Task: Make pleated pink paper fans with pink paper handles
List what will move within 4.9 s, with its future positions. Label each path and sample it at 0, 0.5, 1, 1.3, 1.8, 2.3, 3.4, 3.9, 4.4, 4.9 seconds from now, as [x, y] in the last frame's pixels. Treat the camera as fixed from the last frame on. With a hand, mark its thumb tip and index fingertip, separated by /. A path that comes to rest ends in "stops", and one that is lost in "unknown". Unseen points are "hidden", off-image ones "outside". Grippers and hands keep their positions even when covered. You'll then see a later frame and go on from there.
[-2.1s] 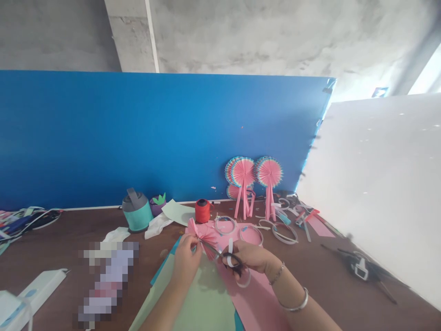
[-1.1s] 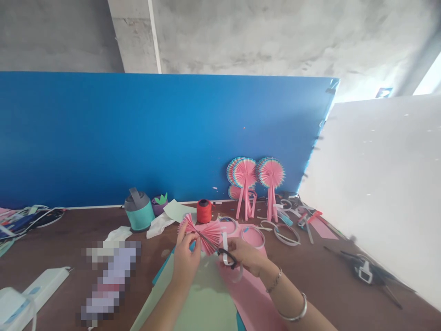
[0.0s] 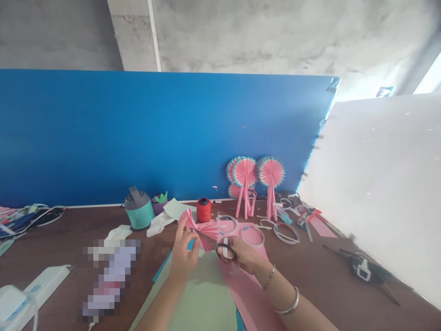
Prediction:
pleated pink paper fan: [200, 231] [199, 231] [199, 231] [200, 231] [200, 232] [198, 228] [199, 239] [200, 242] stops
short strip of white tape: [225, 247] [223, 251] [222, 253] [221, 253] [222, 254] [230, 257] [231, 258] [230, 258] [232, 260] [232, 255]
left hand: [198, 237]/[200, 243] [198, 237]/[200, 243] [199, 237]/[201, 243] [198, 237]/[200, 245] [198, 239]/[201, 246] [195, 235]/[196, 238] [202, 240]/[204, 242] [203, 242]/[203, 249] [205, 244]/[203, 252] unknown

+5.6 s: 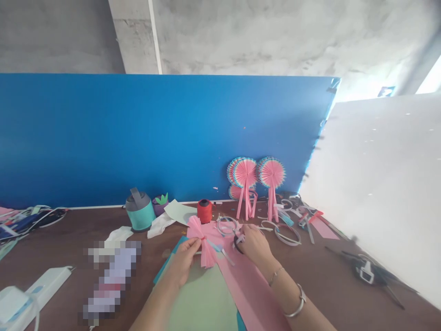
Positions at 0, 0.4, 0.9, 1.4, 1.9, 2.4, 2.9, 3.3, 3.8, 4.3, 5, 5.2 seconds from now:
pleated pink paper fan: [203, 240] [202, 238] [203, 238] [208, 239] [227, 214] [207, 233] [200, 240] [201, 240] [202, 243] [200, 241] [208, 250] [204, 245]
black-handled scissors: [236, 238] [239, 238] [236, 235] [243, 228] stops
left hand: [204, 239]/[208, 241] [202, 239]/[206, 243] [203, 238]/[205, 247] [208, 242]/[209, 250] [171, 228]/[171, 225] [211, 243]/[211, 240] [205, 238]/[206, 241] [200, 235]/[204, 236] [204, 237]/[205, 232] [200, 235]/[199, 235] [211, 244]/[212, 243] [204, 238]/[205, 236]
right hand: [240, 240]/[241, 237] [245, 243]/[242, 240] [247, 236]/[241, 232] [217, 248]/[218, 249] [236, 227]/[239, 235] [227, 241]/[222, 242] [219, 246]/[216, 253] [220, 247]/[216, 240] [223, 248]/[217, 247] [222, 250]/[217, 249] [226, 240]/[221, 243] [223, 244]/[219, 247]

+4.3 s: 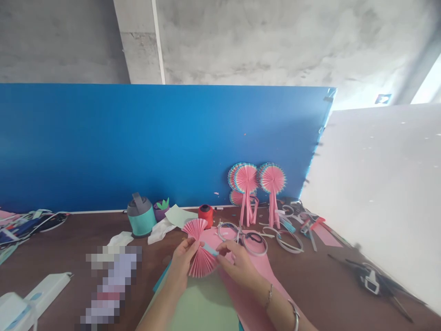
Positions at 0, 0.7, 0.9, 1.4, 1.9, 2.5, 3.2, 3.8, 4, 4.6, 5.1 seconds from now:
pleated pink paper fan: [201, 247] [209, 257] [205, 251] [203, 248] [203, 247] [203, 247] [205, 248] stops
left hand: [201, 241]/[199, 242] [212, 251]/[213, 250] [205, 245]/[205, 243] [200, 242]/[199, 240] [200, 241]/[199, 238] [200, 241]/[198, 239] [206, 244]/[200, 238] [204, 244]/[198, 239] [206, 248]/[201, 243] stops
right hand: [223, 257]/[218, 256] [227, 247]/[222, 249] [224, 251]/[220, 254] [220, 257]/[216, 260] [219, 258]/[216, 259] [216, 258]/[210, 250] [221, 256]/[212, 254] [223, 253]/[217, 250] [226, 248]/[220, 248] [230, 243]/[222, 245] [229, 243]/[222, 247]

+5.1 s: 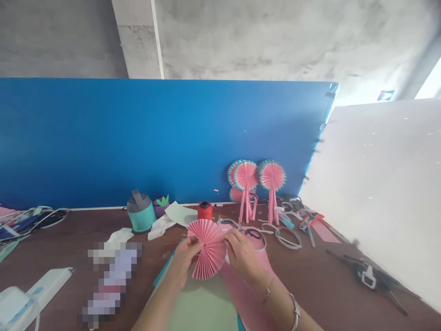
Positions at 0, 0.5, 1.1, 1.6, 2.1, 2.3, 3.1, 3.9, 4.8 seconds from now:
pleated pink paper fan: [205, 246] [206, 247] [207, 250] [209, 252] [207, 247] [206, 247] [210, 254] [211, 255] [205, 250]
left hand: [205, 243]/[203, 240] [206, 245]/[204, 239] [207, 248]/[204, 243] [211, 251]/[208, 245] [207, 245]/[203, 240] [206, 244]/[203, 239] [214, 250]/[211, 247] [214, 253]/[212, 250] [206, 245]/[205, 240]
right hand: [228, 239]/[221, 243] [228, 239]/[223, 245] [225, 244]/[223, 251] [217, 250]/[215, 256] [225, 247]/[221, 245] [223, 249]/[217, 245] [217, 252]/[214, 256] [219, 253]/[215, 259] [224, 254]/[216, 244]

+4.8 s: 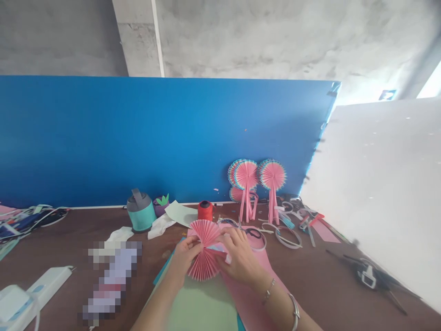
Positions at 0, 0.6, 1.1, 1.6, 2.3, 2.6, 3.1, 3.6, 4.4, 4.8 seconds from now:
left hand: [206, 244]/[205, 239] [206, 249]/[207, 243] [211, 250]/[209, 246] [207, 246]/[206, 239] [202, 242]/[198, 235] [205, 246]/[202, 238] [204, 241]/[202, 239] [196, 239]/[195, 239] [205, 251]/[209, 238] [197, 253]/[207, 240]
right hand: [224, 253]/[216, 244] [222, 250]/[218, 253] [216, 253]/[214, 257] [222, 246]/[214, 245] [222, 246]/[218, 237] [223, 245]/[220, 246] [225, 240]/[223, 245] [226, 240]/[223, 245] [229, 239]/[224, 241] [229, 238]/[225, 242]

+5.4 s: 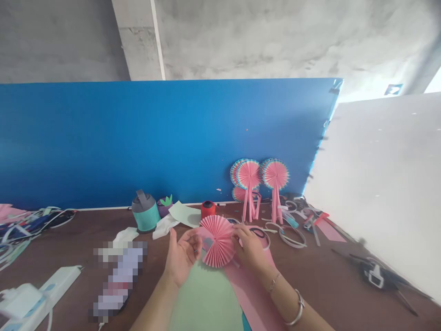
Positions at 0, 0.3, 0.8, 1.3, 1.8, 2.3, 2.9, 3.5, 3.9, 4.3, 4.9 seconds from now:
left hand: [176, 226]/[198, 232] [191, 231]/[185, 246] [190, 231]/[187, 237] [190, 230]/[192, 230] [189, 230]/[193, 231] [212, 246]/[213, 251] [217, 253]/[218, 260] [219, 249]/[217, 255] [218, 248]/[217, 254] [220, 252]/[219, 256] [210, 244]/[218, 236]
right hand: [236, 237]/[232, 240] [236, 236]/[232, 240] [236, 237]/[232, 240] [236, 238]/[232, 242] [236, 238]/[232, 242] [223, 245]/[225, 249] [219, 257]/[223, 259] [219, 249]/[223, 255] [222, 245]/[224, 253] [219, 255]/[224, 258] [219, 248]/[221, 261]

